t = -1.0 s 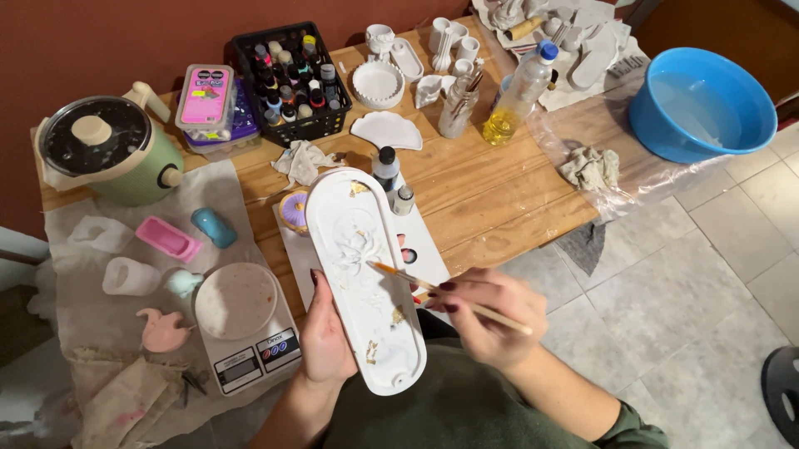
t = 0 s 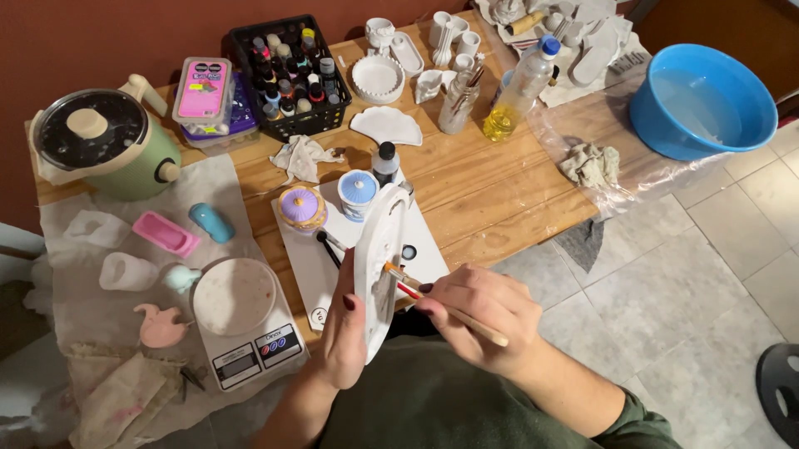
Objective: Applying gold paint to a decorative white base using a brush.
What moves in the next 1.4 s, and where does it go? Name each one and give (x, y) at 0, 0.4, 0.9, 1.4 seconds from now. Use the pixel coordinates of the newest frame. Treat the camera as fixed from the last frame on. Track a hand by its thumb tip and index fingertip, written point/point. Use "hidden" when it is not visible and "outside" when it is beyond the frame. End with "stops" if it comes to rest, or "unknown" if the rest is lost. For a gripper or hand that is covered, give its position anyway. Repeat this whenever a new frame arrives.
white oval decorative tray: (381, 272) (361, 278) stops
wooden-handled flat paintbrush: (444, 304) (465, 288) (428, 269) (425, 256)
left hand: (352, 295)/(373, 236) (312, 267)/(371, 230) (311, 258)/(367, 226) (308, 260)/(361, 228)
right hand: (419, 295)/(439, 293) (456, 291)/(464, 278) (428, 276)/(421, 264) (425, 263)/(414, 250)

